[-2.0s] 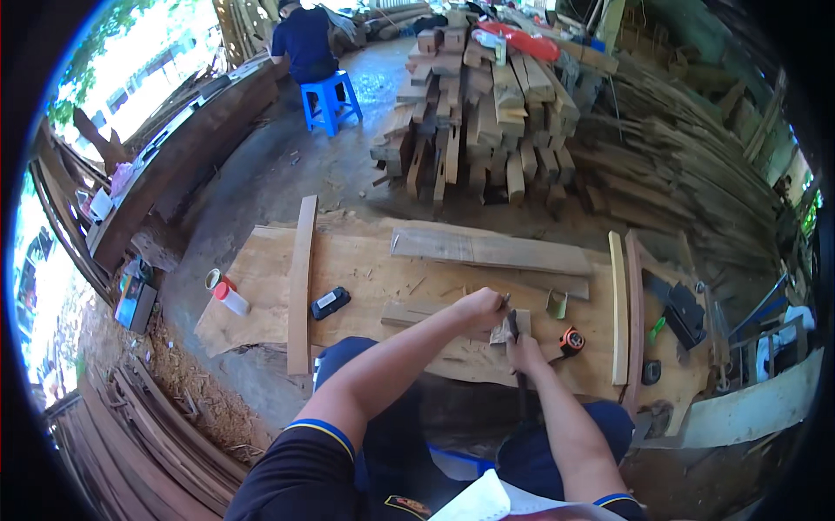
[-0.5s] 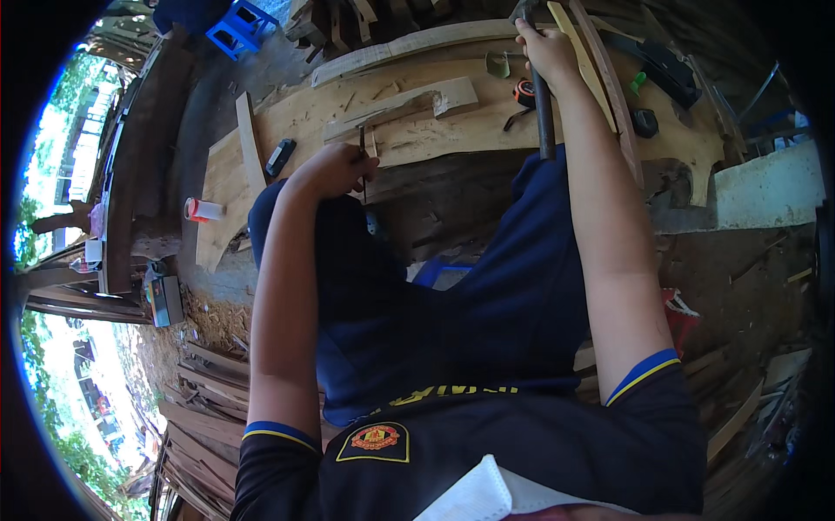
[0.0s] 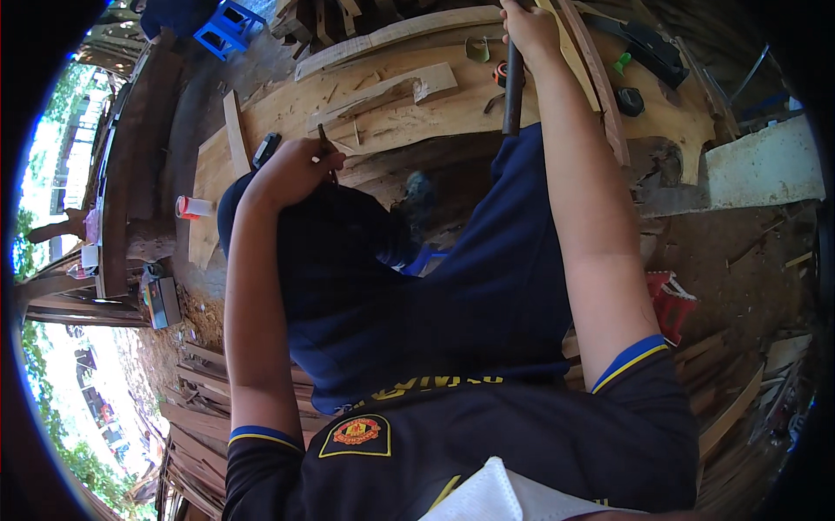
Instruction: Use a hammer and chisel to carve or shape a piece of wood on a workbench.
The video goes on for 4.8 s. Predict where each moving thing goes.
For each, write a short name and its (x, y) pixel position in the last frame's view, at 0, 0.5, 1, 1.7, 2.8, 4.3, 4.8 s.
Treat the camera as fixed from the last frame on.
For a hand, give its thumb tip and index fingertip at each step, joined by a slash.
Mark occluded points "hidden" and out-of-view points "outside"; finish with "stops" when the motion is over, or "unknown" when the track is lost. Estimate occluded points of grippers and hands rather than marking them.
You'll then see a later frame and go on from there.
hammer with dark handle: (514, 63) (540, 78) (594, 115) (528, 99) (428, 49) (411, 50) (459, 60)
metal chisel: (326, 151) (378, 110) (399, 80) (411, 78) (409, 76) (413, 80) (425, 87)
left hand: (342, 157)/(334, 167) (386, 113)/(386, 114) (408, 85)/(396, 86) (417, 83)/(409, 82) (408, 83)/(407, 80) (416, 89)/(416, 90) (428, 90)/(421, 96)
right hand: outside/(503, 4) (527, 2)/(532, 33) (558, 58)/(569, 86) (483, 64)/(493, 77) (415, 45)/(420, 35) (407, 55)/(410, 42) (449, 63)/(455, 56)

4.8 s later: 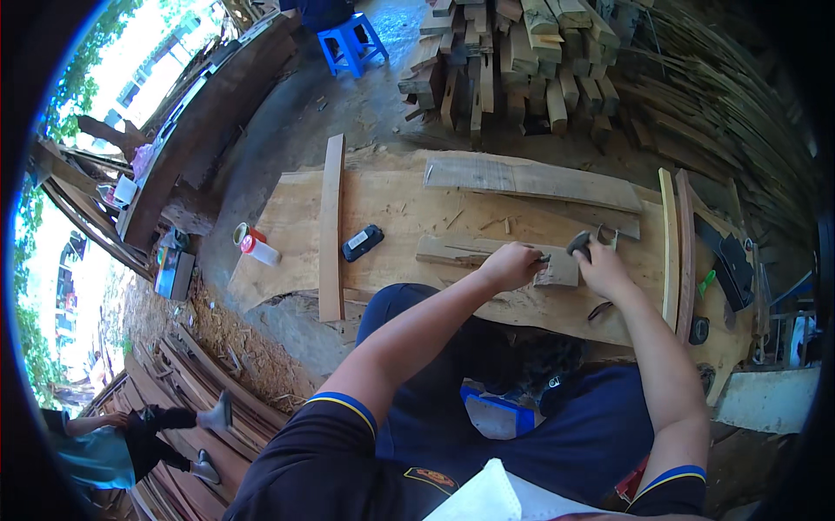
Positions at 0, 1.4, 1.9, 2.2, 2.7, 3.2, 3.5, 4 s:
hammer with dark handle: (584, 250) (574, 280) stops
left hand: (544, 267)/(534, 266) (534, 264)/(527, 264) (529, 265)/(536, 263) stops
right hand: (576, 252)/(581, 241) (569, 286)/(578, 269) stops

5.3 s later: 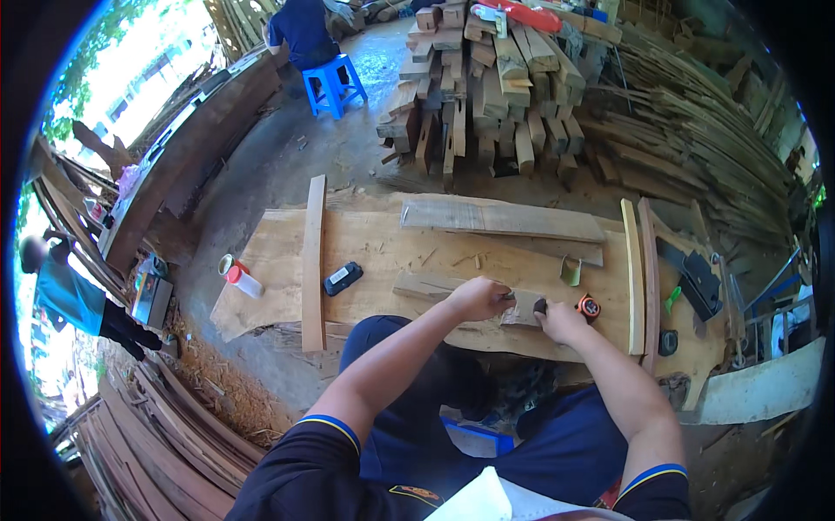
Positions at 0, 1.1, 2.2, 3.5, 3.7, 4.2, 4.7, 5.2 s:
hammer with dark handle: (543, 309) (548, 322) (552, 306) (558, 330) (558, 314) (556, 315) (571, 318) (554, 322)
metal chisel: (506, 297) hidden hidden (498, 257) (492, 260) (485, 277) (514, 279) (515, 261)
left hand: (514, 304)/(501, 302) (517, 311)/(510, 305) (542, 302)/(528, 301) (496, 269)/(490, 271) (495, 272)/(490, 268) (482, 275)/(482, 272) (508, 275)/(511, 272) (519, 273)/(514, 268)
right hand: (537, 313)/(548, 310) (545, 332)/(548, 325) (547, 318)/(542, 313) (532, 348)/(535, 343) (532, 340)/(534, 336) (532, 328)/(527, 327) (540, 330)/(546, 328) (545, 334)/(548, 333)

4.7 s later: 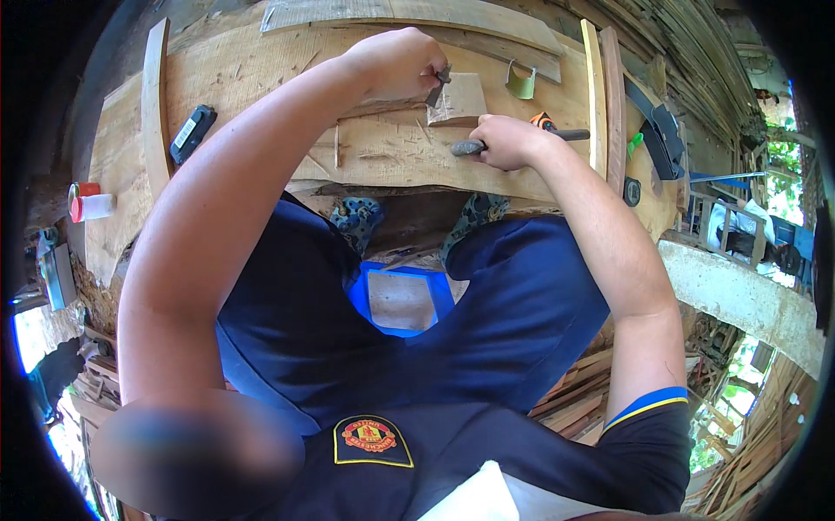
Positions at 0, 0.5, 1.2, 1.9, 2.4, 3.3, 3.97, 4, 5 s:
hammer with dark handle: (515, 141) (492, 144) (495, 117) (515, 70) (498, 76) (576, 113) (489, 80) (480, 80) (480, 86)
metal chisel: (437, 86) (437, 62) (428, 76) (445, 79) (437, 81) (448, 75) (451, 92) (442, 91) (436, 95)
left hand: (428, 79)/(432, 76) (444, 78)/(435, 71) (432, 91)/(432, 85) (439, 96)/(435, 89) (442, 98)/(434, 93) (445, 93)/(439, 85) (452, 106)/(437, 100) (450, 106)/(433, 100) (441, 110)/(432, 101)
right hand: (473, 153)/(480, 151) (481, 159)/(484, 157) (493, 131)/(483, 123) (497, 63)/(495, 53) (482, 67)/(481, 58) (505, 46)/(526, 60) (470, 78)/(484, 74) (467, 79)/(481, 75) (469, 87)/(481, 79)

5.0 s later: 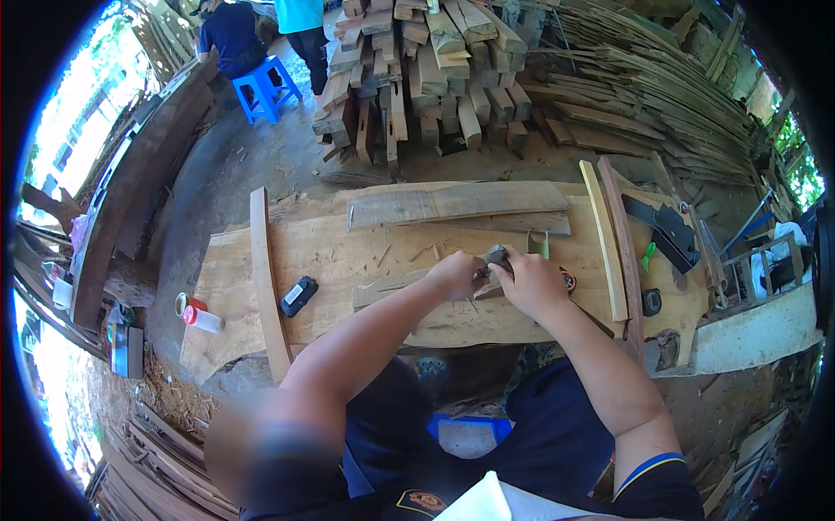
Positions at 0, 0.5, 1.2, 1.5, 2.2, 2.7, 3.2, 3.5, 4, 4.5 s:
hammer with dark handle: (504, 263) (508, 261) (519, 255) (539, 237) (503, 256) (507, 261) stops
metal chisel: (480, 272) (485, 263) (493, 258) (497, 255) (483, 261) stops
left hand: (485, 283)/(478, 276) (495, 274)/(492, 267) (505, 265)/(500, 265) (503, 264)/(500, 263) (491, 268)/(487, 266) stops
right hand: (496, 267)/(505, 257) (498, 264)/(506, 258) (506, 255)/(516, 251) (517, 238)/(521, 234) (495, 258)/(507, 251) (495, 265)/(505, 255) stops

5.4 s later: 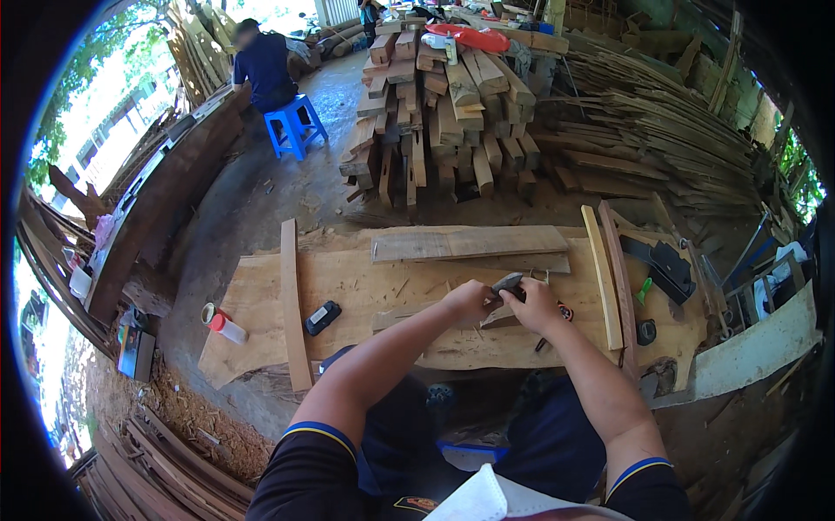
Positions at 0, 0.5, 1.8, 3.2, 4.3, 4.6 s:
hammer with dark handle: (515, 290) (510, 291) (505, 285) (496, 290) (490, 291) (486, 289)
metal chisel: (489, 301) (486, 299) (478, 296) (470, 299) (467, 295) (464, 294)
left hand: (496, 305)/(493, 302) (496, 302)/(491, 302) (487, 305)/(480, 302) (482, 306)/(475, 305) (478, 302)/(471, 302) (475, 301)/(468, 301)
right hand: (501, 294)/(505, 287) (500, 294)/(505, 289) (489, 285)/(492, 281) (483, 291)/(486, 286) stops

